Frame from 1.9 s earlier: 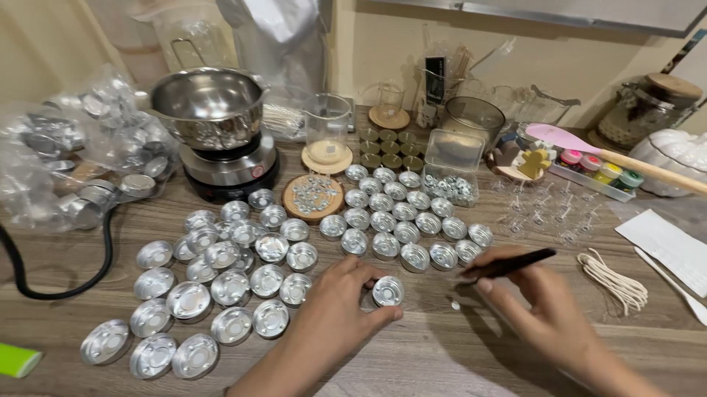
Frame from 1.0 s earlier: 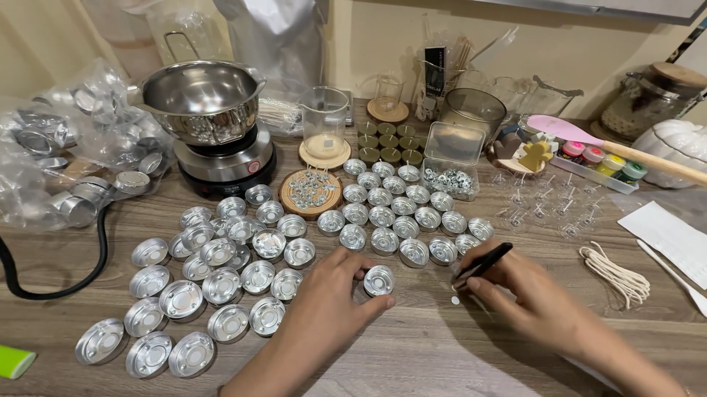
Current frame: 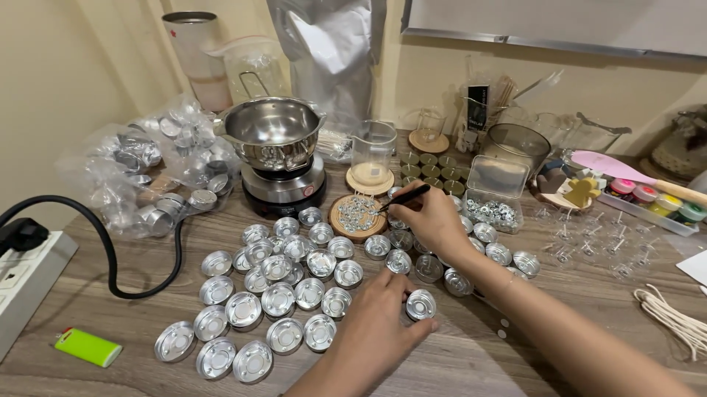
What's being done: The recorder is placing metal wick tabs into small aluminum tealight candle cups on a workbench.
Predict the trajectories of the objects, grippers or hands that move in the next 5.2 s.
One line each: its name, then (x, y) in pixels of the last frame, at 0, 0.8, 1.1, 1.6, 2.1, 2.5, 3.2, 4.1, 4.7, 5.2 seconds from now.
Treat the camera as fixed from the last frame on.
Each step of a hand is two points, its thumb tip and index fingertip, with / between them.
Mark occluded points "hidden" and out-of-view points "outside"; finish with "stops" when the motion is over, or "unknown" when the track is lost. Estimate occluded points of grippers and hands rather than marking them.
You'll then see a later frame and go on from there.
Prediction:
black tweezers: (405, 197) (415, 196) (431, 196) (518, 255) (516, 290) (493, 303) (398, 191) (376, 198) (391, 189) (379, 195)
aluminum tealight cup: (420, 305) (420, 301) (422, 301) (424, 292) (426, 306) (428, 318) (426, 321) (426, 318) stops
left hand: (434, 330)/(406, 299) (434, 327)/(411, 288) (437, 327)/(414, 288) (438, 317)/(419, 285) (440, 340)/(427, 298) (444, 356)/(425, 308) (438, 358)/(428, 313) (438, 354)/(428, 306) stops
right hand: (393, 209)/(397, 200) (398, 209)/(401, 200) (411, 207)/(414, 199) (494, 269)/(494, 255) (491, 306)/(489, 288) (472, 321)/(466, 304) (406, 202)/(406, 196) (379, 217)/(377, 206) (395, 208)/(394, 200) (388, 216)/(387, 204)

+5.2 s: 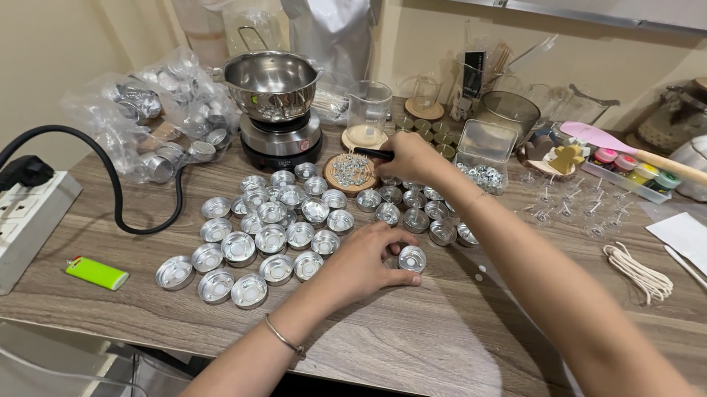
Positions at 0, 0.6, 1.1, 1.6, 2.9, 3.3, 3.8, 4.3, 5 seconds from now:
black tweezers: (373, 153) (456, 220) (441, 241) (430, 249) (481, 213) (484, 200) (453, 162) (417, 165) (440, 222)
aluminum tealight cup: (412, 260) (410, 255) (411, 259) (411, 261) (457, 258) (445, 251) stops
aluminum tealight cup: hidden hidden hidden hidden hidden hidden hidden (372, 239) (387, 261)
metal wick tab with wick: hidden (432, 237) (412, 257) (409, 260) hidden hidden hidden hidden hidden
left hand: (419, 286)/(413, 246) (422, 281)/(408, 244) (421, 285)/(417, 248) (422, 287)/(417, 244) (471, 290)/(445, 250) (384, 231)/(377, 217) (312, 205)/(303, 199) (364, 226)/(362, 221) (388, 286)/(379, 249)
right hand: (380, 173)/(380, 163) (442, 238)/(437, 233) (427, 261)/(424, 259) (422, 262)/(422, 253) (470, 225)/(466, 227) (471, 213)/(467, 213) (447, 174)/(434, 179) (417, 156)/(400, 167) (421, 245)/(416, 229)

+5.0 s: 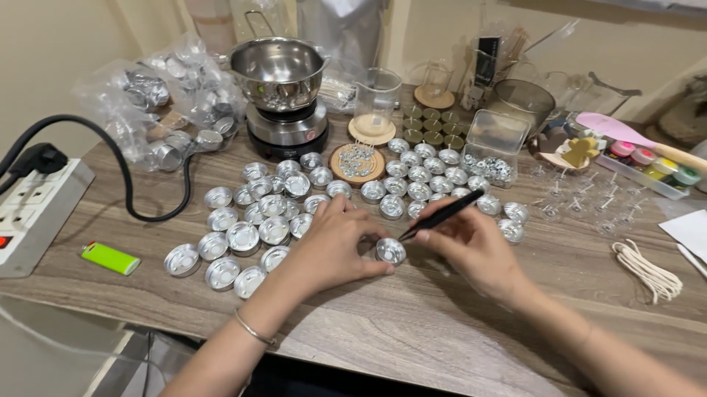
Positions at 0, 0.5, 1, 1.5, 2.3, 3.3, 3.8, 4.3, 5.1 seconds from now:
black tweezers: (444, 214) (417, 248) (418, 244) (433, 231) (539, 233) (415, 152) (433, 242) (431, 246) (544, 190)
aluminum tealight cup: (390, 251) (388, 254) (387, 253) (390, 255) (389, 251) (389, 246) (390, 249) (390, 250) (408, 253)
left hand: (390, 276)/(382, 239) (389, 280)/(386, 241) (390, 282)/(385, 242) (389, 282)/(385, 243) (393, 274)/(387, 232) (387, 268)/(382, 232) (389, 274)/(386, 235) (390, 274)/(387, 238) (401, 271)/(399, 234)
right hand: (424, 236)/(420, 220) (407, 266)/(400, 251) (406, 264)/(403, 248) (412, 256)/(408, 243) (512, 257)/(506, 237) (397, 167)/(400, 157) (410, 256)/(411, 244) (410, 261)/(407, 243) (503, 200)/(513, 185)

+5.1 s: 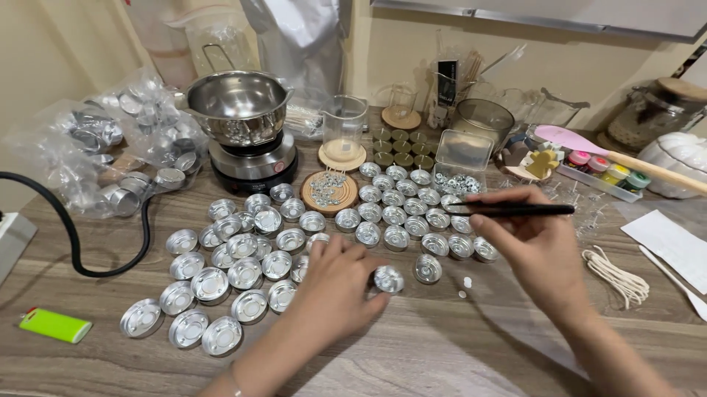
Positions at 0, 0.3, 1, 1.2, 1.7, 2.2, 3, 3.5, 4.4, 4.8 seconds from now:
black tweezers: (513, 208) (485, 228) (458, 247) (459, 245) (459, 245) (459, 246) (429, 274) (426, 284) stops
aluminum tealight cup: (388, 279) (408, 255) stops
aluminum tealight cup: (318, 241) (318, 241) (318, 241) (318, 241) (318, 241) (321, 243) (388, 292) stops
left hand: (382, 299)/(377, 260) (404, 271)/(394, 233) (322, 194)/(310, 184) (322, 194)/(314, 193) (317, 186)/(315, 183) (324, 264)/(310, 240) (399, 324)/(378, 273) stops
right hand: (476, 221)/(484, 204) (455, 246)/(457, 233) (439, 267)/(433, 250) (440, 265)/(435, 250) (439, 265)/(436, 250) (434, 265)/(435, 253) (412, 295)/(404, 277) (411, 301)/(404, 286) stops

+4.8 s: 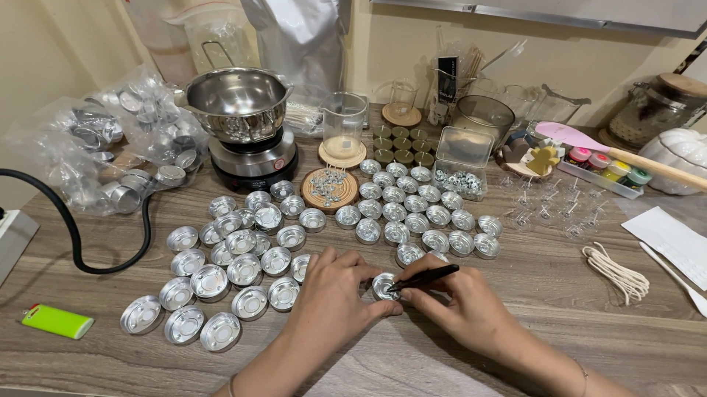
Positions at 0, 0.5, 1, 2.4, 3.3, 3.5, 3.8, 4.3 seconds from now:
black tweezers: (424, 277) (422, 278) (424, 278) (526, 281) (382, 175) (367, 174) (372, 174) (420, 257)
aluminum tealight cup: (386, 287) (386, 287) (386, 287) (388, 283) (372, 272) stops
left hand: (396, 318)/(377, 272) (396, 318)/(376, 272) (397, 319)/(375, 274) (396, 311)/(379, 260) (377, 292)/(365, 255) (375, 290)/(361, 253) (374, 291)/(362, 253) (379, 300)/(368, 258)
right hand: (407, 295)/(404, 284) (405, 296)/(401, 282) (407, 294)/(403, 281) (505, 296)/(498, 275) (367, 191)/(368, 178) (353, 190)/(354, 178) (357, 188)/(358, 179) (399, 275)/(397, 264)

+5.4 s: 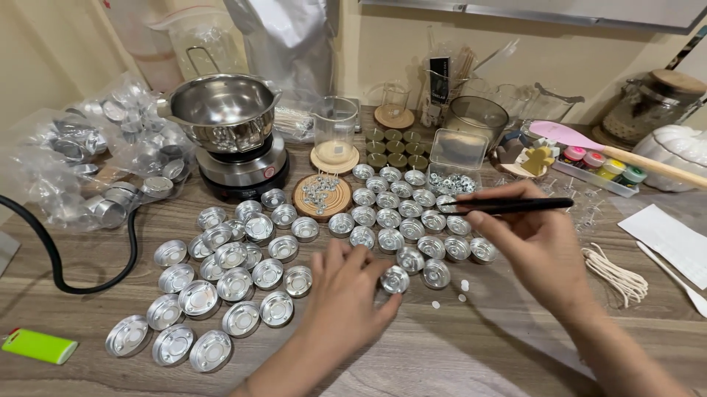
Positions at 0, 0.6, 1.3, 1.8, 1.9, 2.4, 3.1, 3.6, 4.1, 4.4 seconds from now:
black tweezers: (508, 205) (485, 220) (439, 260) (408, 295) (408, 294) (408, 293) (485, 284) (473, 263) (383, 250) (403, 230)
aluminum tealight cup: (394, 279) (389, 264) stops
aluminum tealight cup: (305, 228) (307, 227) (370, 299) (370, 299) (371, 298) (371, 299) (372, 292) (369, 291) (360, 291) (352, 270)
metal wick tab with wick: hidden (347, 270) (347, 270) (347, 270) (347, 270) (347, 270) (347, 270) (347, 270) (349, 264) (358, 245)
left hand: (396, 302)/(387, 263) (312, 243)/(308, 225) (377, 325)/(369, 288) (380, 330)/(365, 282) (379, 330)/(363, 280) (377, 325)/(362, 285) (377, 318)/(362, 278) (373, 318)/(356, 275) (364, 313)/(348, 279) (360, 294)/(338, 261)
right hand: (475, 217)/(479, 199) (453, 236)/(456, 220) (419, 281)/(414, 262) (396, 312)/(390, 294) (395, 311)/(389, 293) (395, 312)/(390, 294) (468, 299)/(459, 278) (444, 281)/(439, 262) (367, 267)/(365, 254) (380, 243)/(380, 233)

